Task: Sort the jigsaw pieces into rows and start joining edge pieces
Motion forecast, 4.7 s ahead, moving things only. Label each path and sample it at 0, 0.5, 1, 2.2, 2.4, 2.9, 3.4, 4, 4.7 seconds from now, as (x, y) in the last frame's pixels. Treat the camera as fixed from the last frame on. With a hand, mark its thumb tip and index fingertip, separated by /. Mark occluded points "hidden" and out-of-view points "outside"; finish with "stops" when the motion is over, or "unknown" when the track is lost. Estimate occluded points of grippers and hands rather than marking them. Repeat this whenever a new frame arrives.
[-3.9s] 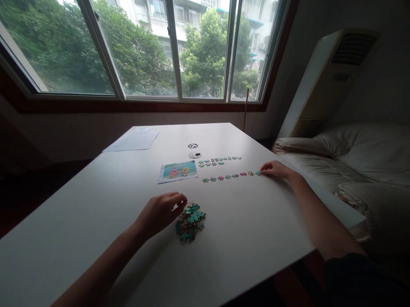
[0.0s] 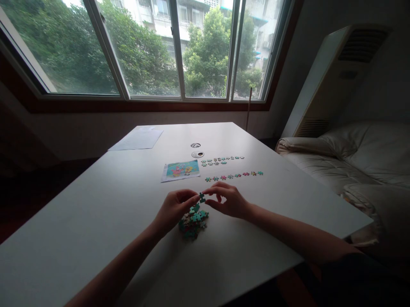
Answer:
teal jigsaw edge piece: (202, 198) (225, 169) (225, 168) (229, 162) stops
left hand: (201, 198)/(201, 201) (189, 197)/(188, 200) (188, 199)/(189, 201) (185, 199)/(186, 202) (184, 199)/(186, 201) (190, 202)/(196, 200) (192, 204)/(196, 198) (197, 198)/(197, 198) (198, 198)/(199, 194)
right hand: (208, 204)/(204, 195) (229, 175)/(227, 168) (229, 174)/(227, 167) (231, 164)/(230, 161) (231, 164)/(231, 161) (219, 178)/(217, 178) (210, 201)/(206, 200) (205, 197)/(202, 198) (205, 201)/(204, 201)

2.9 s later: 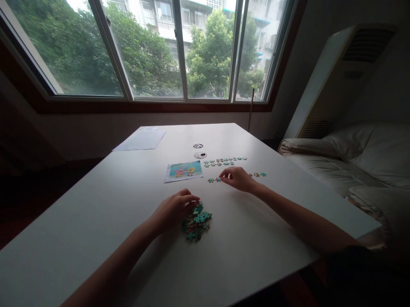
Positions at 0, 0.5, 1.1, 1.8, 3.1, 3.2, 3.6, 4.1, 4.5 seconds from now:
green patterned jigsaw edge piece: hidden hidden (206, 198) (207, 200) (212, 185) (220, 179) (226, 174) (224, 174) (238, 160)
left hand: (195, 203)/(200, 201) (196, 205)/(200, 199) (202, 199)/(201, 199) (203, 199)/(203, 194) (204, 197)/(203, 201) (201, 196)/(200, 200) (196, 195)/(195, 198) stops
right hand: (223, 179)/(221, 179) (214, 202)/(211, 201) (209, 198)/(206, 199) (210, 202)/(208, 202) (216, 194)/(214, 183) (223, 186)/(220, 176) (230, 179)/(227, 171) (227, 178)/(225, 171) (239, 162)/(239, 159)

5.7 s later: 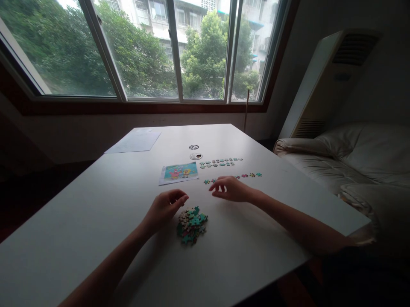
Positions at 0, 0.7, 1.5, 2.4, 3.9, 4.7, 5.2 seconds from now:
teal jigsaw edge piece: hidden hidden (205, 214) (203, 214) (219, 181) (224, 168) (238, 163)
left hand: (188, 198)/(188, 201) (193, 204)/(192, 208) (196, 209)/(198, 213) (200, 213)/(200, 215) (191, 202)/(191, 205) stops
right hand: (215, 195)/(211, 192) (210, 222)/(205, 214) (209, 218)/(207, 212) (209, 211)/(204, 211) (225, 182)/(225, 182) (228, 168)/(227, 168) (241, 163)/(241, 163)

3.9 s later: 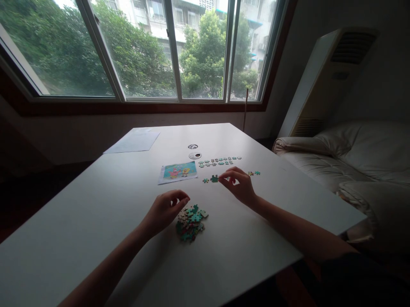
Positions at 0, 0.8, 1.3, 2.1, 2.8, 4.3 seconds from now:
teal jigsaw edge piece: (215, 178) (221, 166) (236, 162) stops
green jigsaw edge piece: hidden hidden hidden hidden (193, 205) (210, 178)
right hand: (221, 180)/(221, 180) (225, 166)/(224, 166) (238, 162)/(239, 161) (239, 162)/(239, 162) (199, 206)/(194, 202) (218, 180)/(217, 179)

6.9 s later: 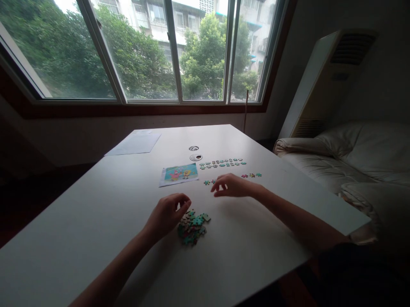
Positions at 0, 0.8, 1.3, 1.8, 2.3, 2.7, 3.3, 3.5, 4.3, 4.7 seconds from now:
olive green jigsaw edge piece: hidden (202, 209) (202, 209) (200, 200) (200, 196) (215, 181) (212, 182) (209, 176) (202, 172) (202, 173)
left hand: (190, 202)/(189, 207) (195, 206)/(195, 210) (199, 206)/(198, 211) (197, 200)/(197, 204) (198, 200)/(197, 203) (194, 198)/(193, 201) (192, 198)/(190, 201) (190, 197)/(189, 200) (186, 197)/(184, 200) (185, 198)/(183, 201)
right hand: (216, 197)/(212, 193) (207, 216)/(204, 206) (206, 217)/(203, 208) (206, 207)/(204, 196) (206, 203)/(205, 194) (219, 186)/(218, 179) (217, 185)/(215, 179) (212, 178)/(213, 175) (205, 173)/(206, 170) (205, 173)/(204, 172)

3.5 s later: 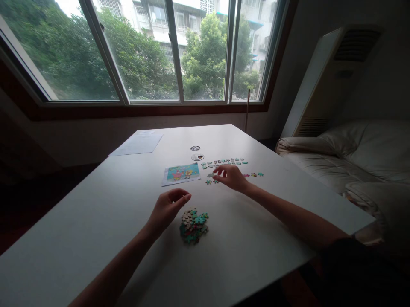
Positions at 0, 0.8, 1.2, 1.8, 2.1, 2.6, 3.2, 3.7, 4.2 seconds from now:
dark teal jigsaw piece: hidden hidden hidden (201, 219) (201, 218) (200, 203) (199, 200) (199, 198) (216, 171)
left hand: (192, 196)/(191, 199) (188, 196)/(187, 199) (187, 197)/(185, 200) (189, 201)/(189, 204) (192, 205)/(192, 209) (196, 209)/(197, 204) (195, 206)/(196, 200) (195, 205)/(196, 196) (183, 202)/(184, 203)
right hand: (214, 178)/(214, 175) (207, 173)/(208, 170) (207, 173)/(206, 172) (204, 227)/(199, 218) (205, 221)/(200, 215) (206, 208)/(203, 202) (206, 206)/(203, 198) (208, 199)/(206, 197) (224, 173)/(222, 171)

